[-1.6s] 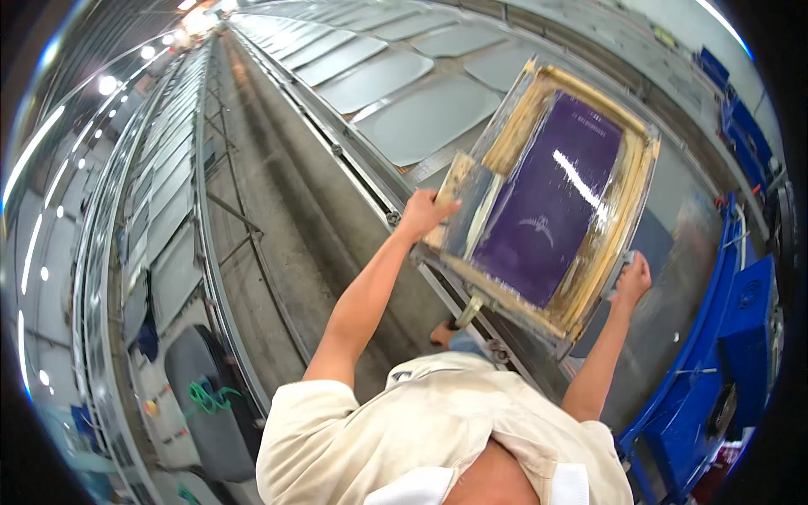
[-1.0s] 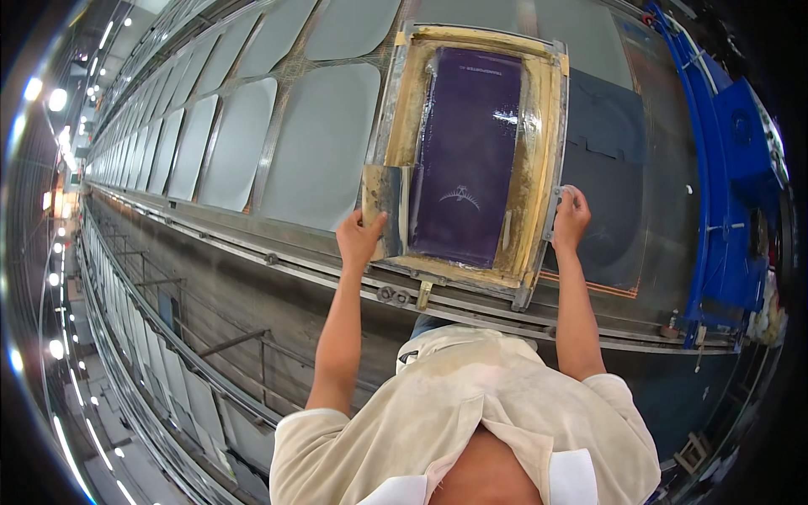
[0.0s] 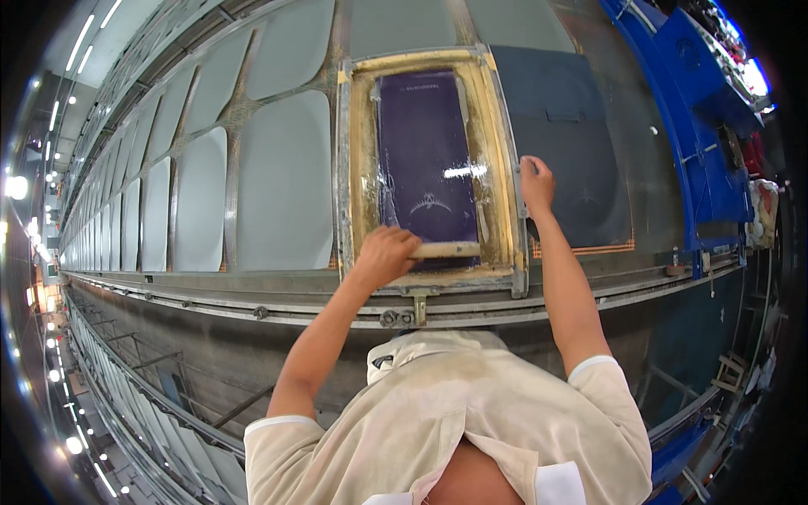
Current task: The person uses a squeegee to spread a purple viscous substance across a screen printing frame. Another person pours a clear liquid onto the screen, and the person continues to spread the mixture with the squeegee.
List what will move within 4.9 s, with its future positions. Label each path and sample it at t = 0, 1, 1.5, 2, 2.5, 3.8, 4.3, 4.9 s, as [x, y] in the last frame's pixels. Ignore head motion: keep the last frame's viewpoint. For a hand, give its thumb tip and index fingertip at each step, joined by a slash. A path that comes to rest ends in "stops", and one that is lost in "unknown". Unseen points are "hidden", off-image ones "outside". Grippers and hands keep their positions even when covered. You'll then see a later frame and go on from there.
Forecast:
wooden-handled squeegee: [433, 251] [376, 121] [407, 117] [417, 66] [430, 175] [427, 162] [422, 79] [423, 82]
left hand: [413, 260]/[414, 247] [379, 144]/[363, 152] [394, 134]/[382, 129] [402, 75]/[399, 66] [410, 183]/[410, 170] [398, 168]/[407, 159] [396, 90]/[399, 79] [403, 94]/[403, 84]
right hand: [523, 160]/[524, 159] [530, 175]/[528, 178] [500, 124]/[505, 114] [438, 77]/[444, 69] [457, 185]/[456, 173] [526, 166]/[532, 162] [442, 87]/[444, 69] [443, 92]/[444, 81]

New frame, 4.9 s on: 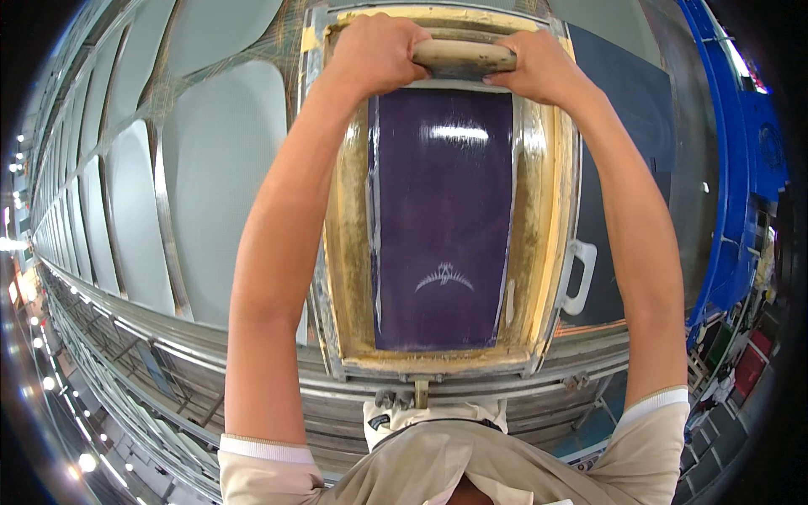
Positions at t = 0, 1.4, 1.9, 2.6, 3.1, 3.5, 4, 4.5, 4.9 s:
screen printing frame with purple mesh: [442, 192] [436, 167] [440, 169] [438, 189] [441, 178] [374, 189] [233, 192] [249, 202] [249, 202]
wooden-handled squeegee: [457, 58] [444, 330] [442, 358] [461, 28] [453, 288] [393, 349] [244, 319] [214, 172] [228, 59]
left hand: [419, 75]/[421, 56] [406, 341]/[422, 328] [418, 360]/[428, 348] [417, 42]/[429, 25] [401, 291]/[422, 277] [362, 351]/[366, 342] [232, 324]/[227, 317] [197, 191]/[191, 181] [211, 82]/[213, 67]
right hand: [489, 82]/[492, 63] [585, 206]/[580, 207] [586, 213]/[582, 216] [583, 235]/[580, 233] [587, 217]/[583, 219] [564, 205]/[562, 209] [342, 209]/[354, 211] [241, 154]/[262, 125] [248, 67]/[262, 46]

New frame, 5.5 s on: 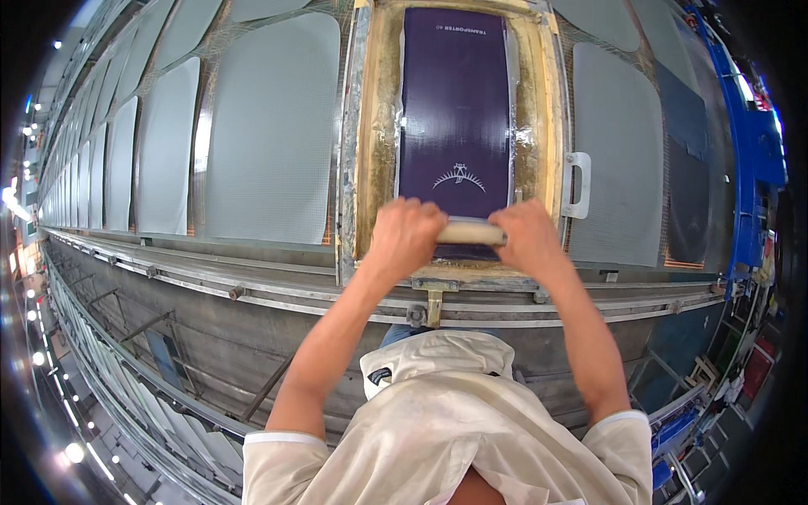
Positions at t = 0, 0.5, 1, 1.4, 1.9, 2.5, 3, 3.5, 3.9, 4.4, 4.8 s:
screen printing frame with purple mesh: [456, 120] [456, 120] [456, 120] [456, 120] [456, 120] [454, 107] [455, 126] [458, 118] [446, 116] [323, 102] [325, 122]
wooden-handled squeegee: [462, 234] [464, 59] [466, 5] [475, 153] [467, 242] [455, 245] [474, 16] [473, 147] [454, 264] [311, 237] [316, 137]
left hand: [427, 228]/[437, 219] [439, 66]/[436, 57] [443, 15]/[442, 5] [436, 157]/[441, 148] [423, 249]/[440, 234] [425, 251]/[440, 237] [440, 13]/[449, 6] [427, 149]/[447, 140] [411, 270]/[423, 252] [280, 244]/[291, 230] [285, 125]/[308, 117]
right hand: [494, 238]/[493, 220] [495, 77]/[502, 64] [490, 23]/[495, 14] [497, 165]/[502, 153] [571, 146]/[583, 139] [579, 145]/[577, 150] [578, 161]/[577, 168] [579, 146]/[578, 151] [579, 125]/[578, 134] [433, 116]/[439, 122] [434, 124]/[443, 128]

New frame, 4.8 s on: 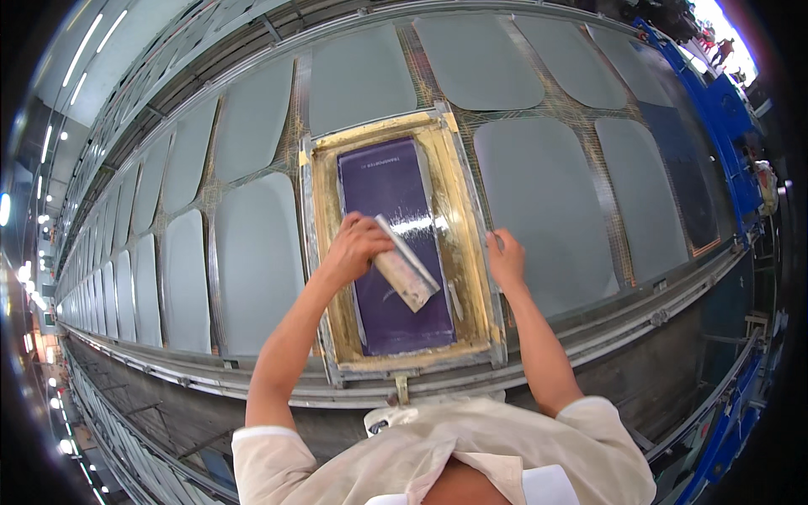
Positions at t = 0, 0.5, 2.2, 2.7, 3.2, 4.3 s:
wooden-handled squeegee: [400, 263] [408, 208] [378, 175] [378, 143] [413, 305] [403, 304]
left hand: [369, 256]/[390, 247] [385, 188]/[402, 183] [364, 188]/[358, 179] [364, 157]/[361, 147] [392, 311]/[390, 308] [378, 315]/[387, 302]
right hand: [486, 232]/[491, 232] [471, 188]/[477, 183] [404, 181]/[406, 170] [400, 154]/[402, 140] [435, 305]/[438, 293] [495, 223]/[502, 226]

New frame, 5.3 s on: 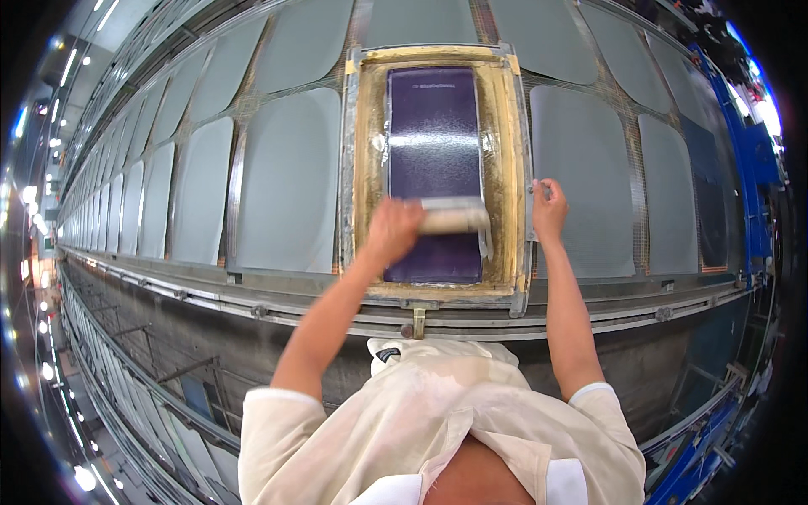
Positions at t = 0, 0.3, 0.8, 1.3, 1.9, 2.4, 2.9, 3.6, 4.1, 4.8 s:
screen printing frame with purple mesh: [433, 170] [428, 169] [325, 176] [328, 177] [328, 177] [328, 177] [328, 177] [328, 177] [328, 177] [337, 162]
wooden-handled squeegee: [442, 217] [442, 282] [323, 267] [324, 166] [337, 81] [325, 261] [329, 108] [335, 126] [326, 246] [317, 279]
left hand: [409, 222]/[419, 213] [411, 296]/[420, 280] [305, 274]/[306, 264] [306, 178]/[304, 168] [321, 93]/[319, 86] [304, 263]/[307, 252] [312, 119]/[309, 112] [318, 138]/[314, 129] [308, 256]/[309, 243] [302, 283]/[306, 271]
right hand: [535, 181]/[539, 187] [536, 165]/[542, 169] [419, 175]/[427, 179] [415, 163]/[429, 161] [359, 90]/[366, 81] [356, 266]/[354, 251] [353, 116]/[358, 105] [358, 136]/[364, 126] [347, 223]/[361, 207] [425, 168]/[434, 174]

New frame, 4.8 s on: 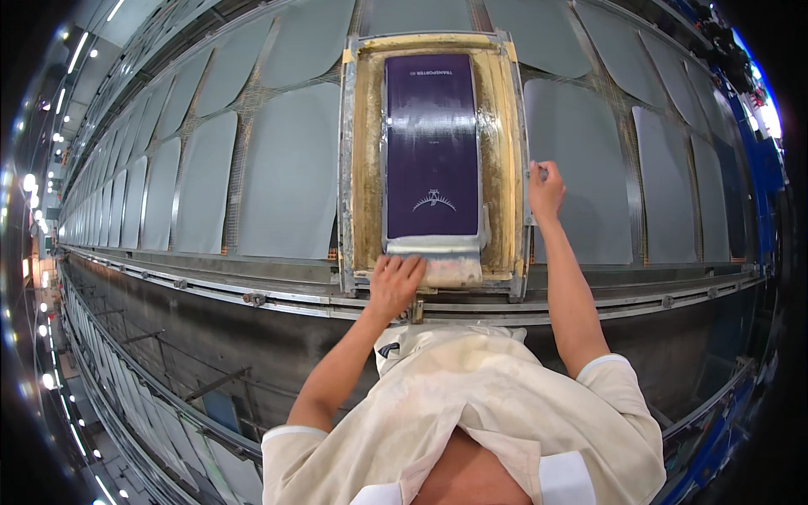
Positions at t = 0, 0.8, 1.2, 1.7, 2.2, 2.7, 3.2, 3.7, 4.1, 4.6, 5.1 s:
screen printing frame with purple mesh: [432, 151] [431, 164] [434, 158] [418, 147] [414, 149] stops
wooden-handled squeegee: [434, 268] [433, 69] [441, 234] [432, 258] [415, 254] [406, 88] [414, 69] [417, 236] [415, 104] [416, 54] [421, 167]
left hand: [415, 272]/[422, 259] [415, 76]/[417, 69] [414, 241]/[427, 227] [404, 271]/[412, 254] [391, 263]/[394, 251] [388, 102]/[382, 92] [399, 81]/[394, 72] [390, 239]/[394, 228] [399, 114]/[391, 106] [402, 65]/[398, 55] [401, 177]/[396, 165]
right hand: [533, 163]/[537, 169] [532, 172]/[536, 180] [533, 165]/[536, 171] [521, 151]/[524, 154] [510, 154]/[514, 160] [448, 86]/[458, 77] [435, 82]/[438, 71] [444, 240]/[441, 227] [442, 116]/[444, 103] [436, 65]/[442, 55] [445, 176]/[448, 166]

